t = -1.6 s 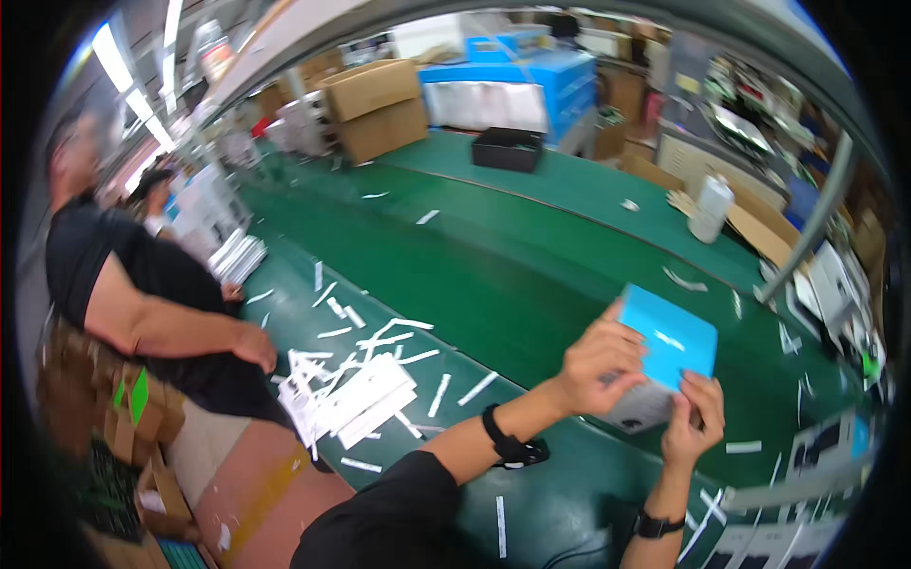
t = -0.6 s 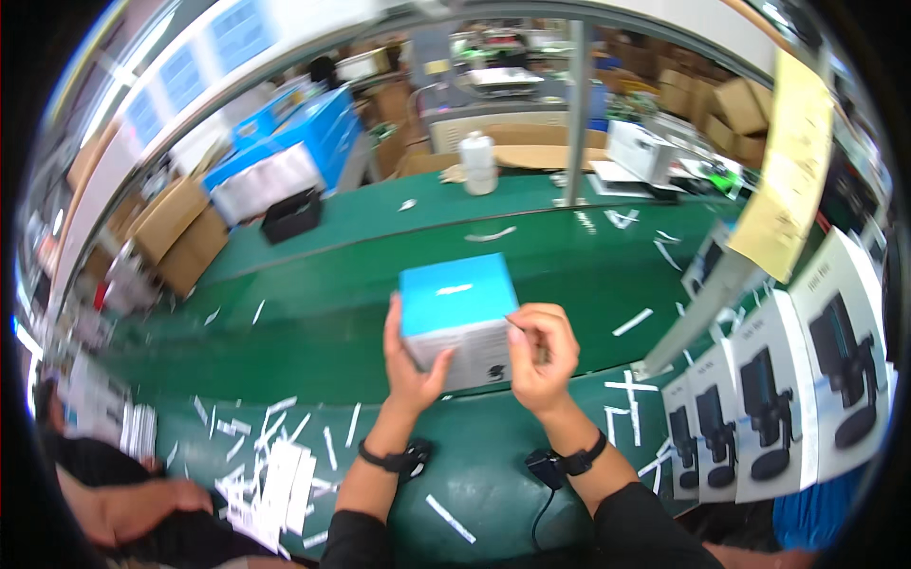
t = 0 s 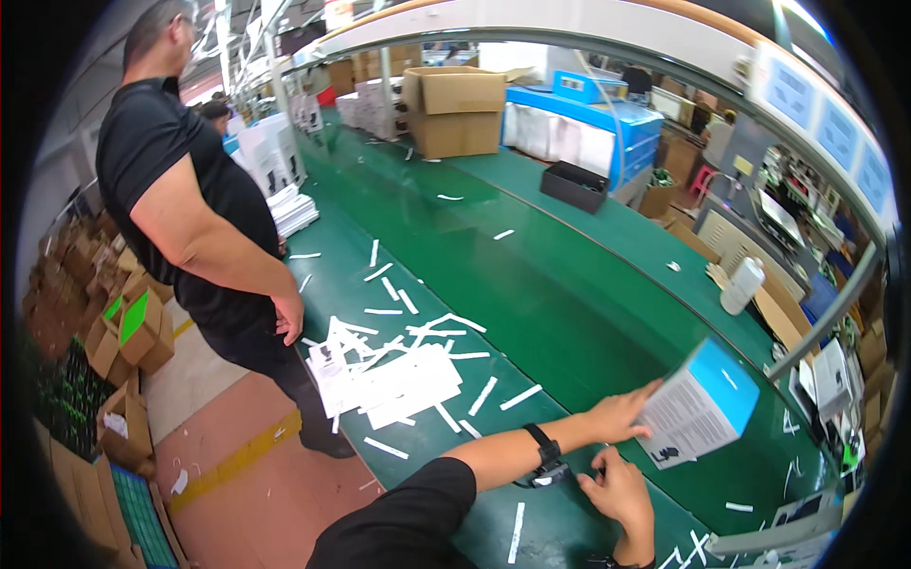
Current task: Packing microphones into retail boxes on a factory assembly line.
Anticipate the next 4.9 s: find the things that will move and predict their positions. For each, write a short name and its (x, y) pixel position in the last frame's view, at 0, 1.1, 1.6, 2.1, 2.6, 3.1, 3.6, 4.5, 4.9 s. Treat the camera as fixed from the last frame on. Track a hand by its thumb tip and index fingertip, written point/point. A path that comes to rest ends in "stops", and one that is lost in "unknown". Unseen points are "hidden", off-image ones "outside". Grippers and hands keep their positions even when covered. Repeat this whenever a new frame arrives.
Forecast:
white microphone box with blue top: (696, 405) (734, 417) stops
small utility knife: (599, 474) hidden (596, 482) (610, 495) (628, 512) (651, 533) (593, 521) stops
left hand: (645, 434)/(657, 376) (630, 433)/(652, 400) (629, 431)/(642, 405) (627, 442)/(642, 417) (626, 446)/(643, 423) (620, 449)/(639, 429) (626, 455)/(641, 446) stops
right hand: (581, 481)/(600, 466) (595, 481)/(599, 484) (603, 482)/(601, 481) outside outside (680, 495)/(670, 490) (597, 505)/(582, 510) (598, 489)/(585, 493) (596, 487)/(584, 492)

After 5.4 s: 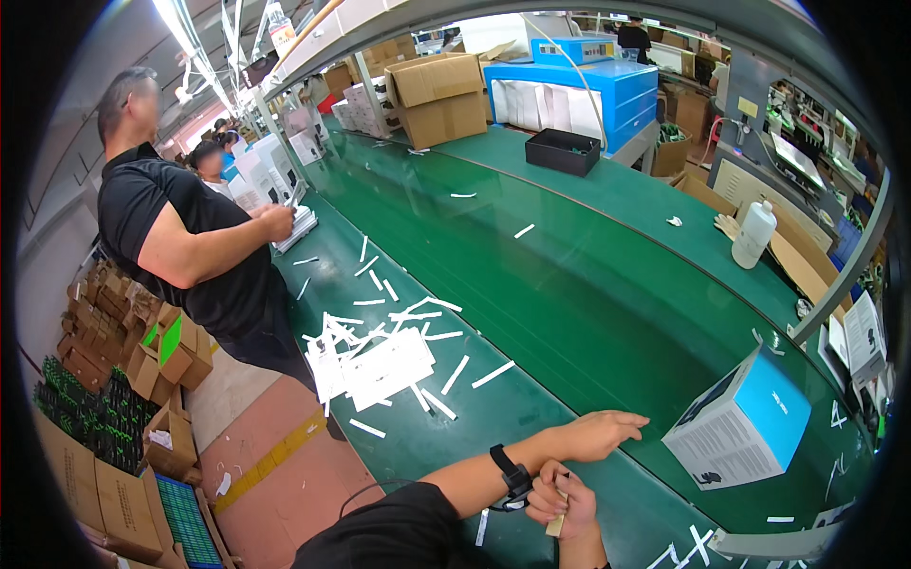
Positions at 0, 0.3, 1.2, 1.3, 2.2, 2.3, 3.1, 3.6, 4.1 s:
right hand: (565, 475)/(551, 481) (561, 477)/(550, 482) (557, 477)/(547, 484) (557, 478)/(547, 485) (549, 482)/(540, 492) (549, 482)/(539, 492) (571, 462)/(528, 494) (567, 466)/(526, 494) (548, 457)/(508, 487)

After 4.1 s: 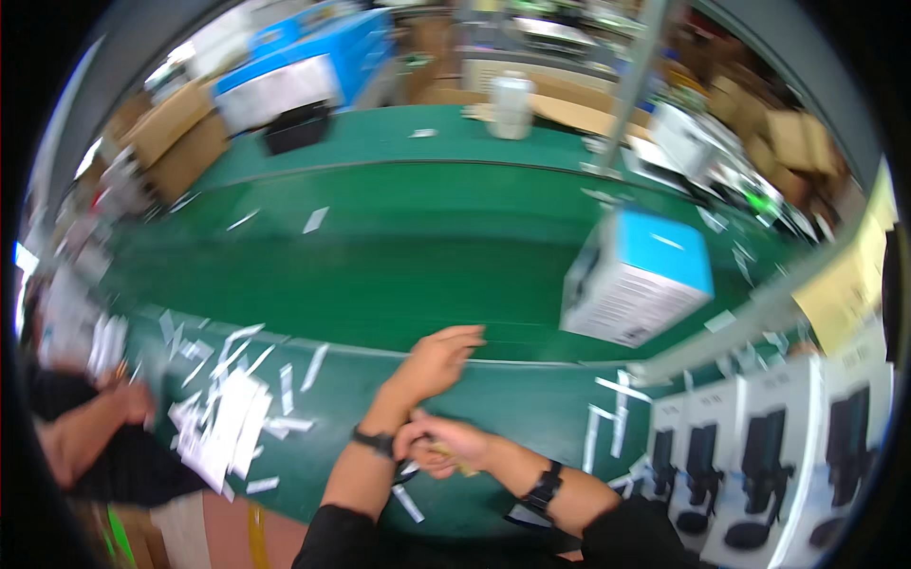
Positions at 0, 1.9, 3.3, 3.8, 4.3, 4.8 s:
small utility knife: (450, 455) (471, 451) hidden hidden hidden (521, 336)
left hand: (470, 352)/(486, 341) (486, 349)/(502, 342) (494, 346)/(507, 342) (492, 349)/(508, 344) (494, 349)/(506, 344) (485, 349)/(496, 342)
right hand: (419, 410)/(406, 458) (451, 391)/(433, 441) outside outside unknown

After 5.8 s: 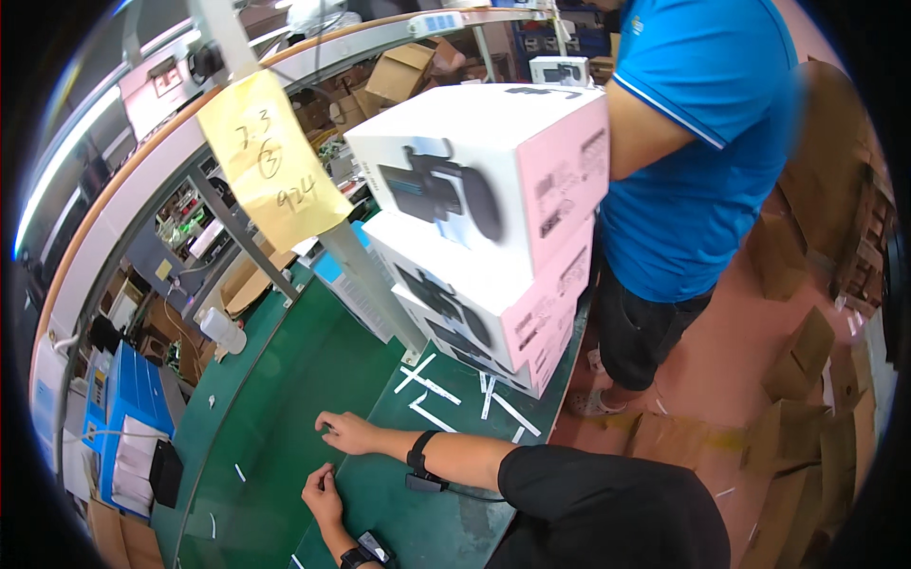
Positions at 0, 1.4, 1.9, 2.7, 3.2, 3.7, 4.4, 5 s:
small utility knife: (326, 428) (338, 443) (342, 446) (338, 452) (335, 456) (335, 453) (340, 451) (344, 449)
left hand: (328, 474)/(328, 466) (337, 480)/(336, 469) (339, 475)/(340, 468) (329, 480)/(330, 473) (328, 483)/(328, 476) (286, 392)/(239, 331) (560, 151)/(566, 120) (573, 299)/(551, 167)
right hand: (325, 437)/(319, 425) (336, 449)/(330, 438) (340, 452)/(334, 442) (341, 457)/(338, 449) (337, 461)/(334, 453) (338, 458)/(336, 451) (339, 445)/(336, 439) (343, 454)/(341, 448)

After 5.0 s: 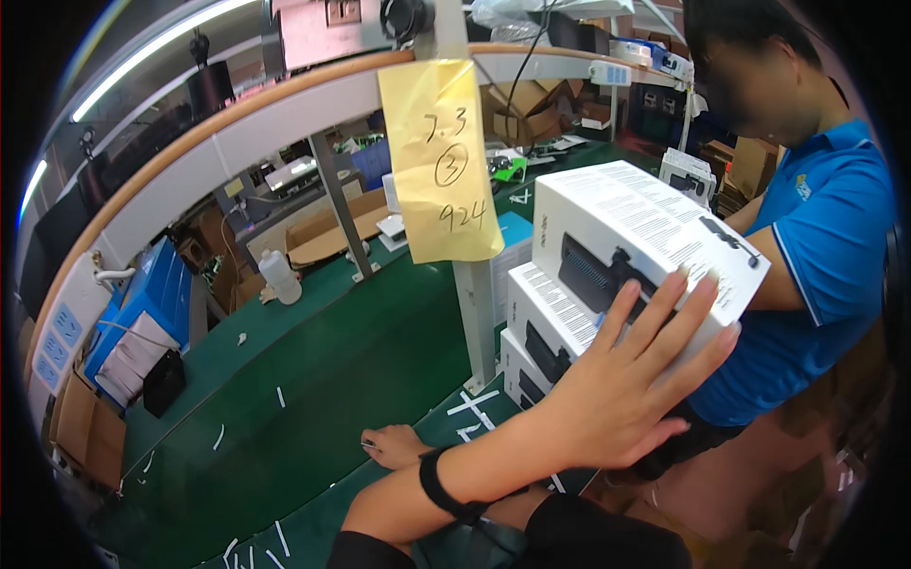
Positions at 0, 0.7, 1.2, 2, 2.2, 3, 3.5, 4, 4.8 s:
left hand: (680, 423)/(726, 330) (376, 461)/(433, 454) (233, 548)/(237, 531) (305, 432)/(310, 430) (322, 436)/(329, 436) (331, 430)/(336, 427) (347, 434)/(350, 430) (362, 437)/(364, 435) (360, 435)/(361, 435)

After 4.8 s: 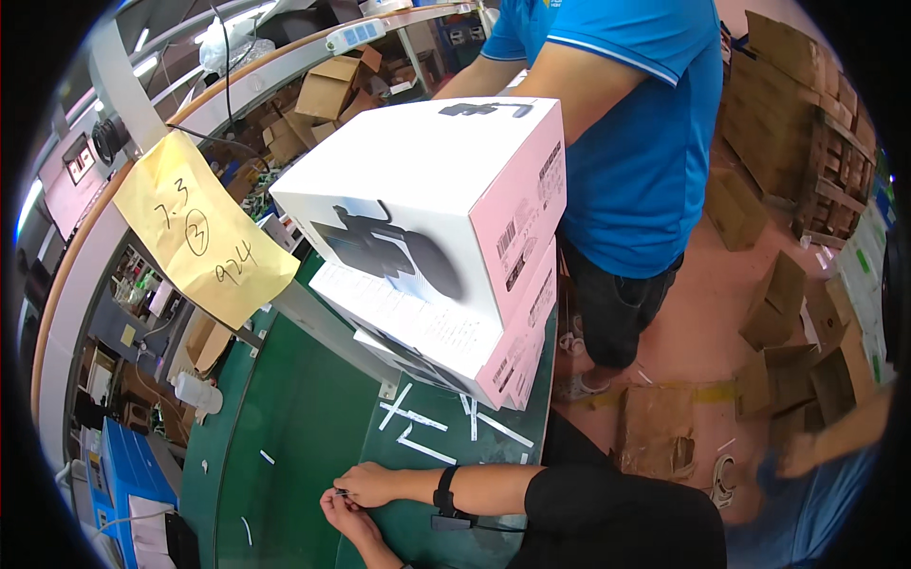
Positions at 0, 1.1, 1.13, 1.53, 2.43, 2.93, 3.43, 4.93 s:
small utility knife: (343, 494) (342, 495) (343, 497) (332, 501) (328, 502) (326, 502) (345, 502) (352, 499)
left hand: (334, 491)/(334, 490) (335, 494)/(334, 493) (335, 495)/(334, 493) (326, 500)/(324, 496) (352, 486)/(347, 479) (327, 498)/(326, 495) (337, 500)/(334, 498) (345, 498)/(343, 497)

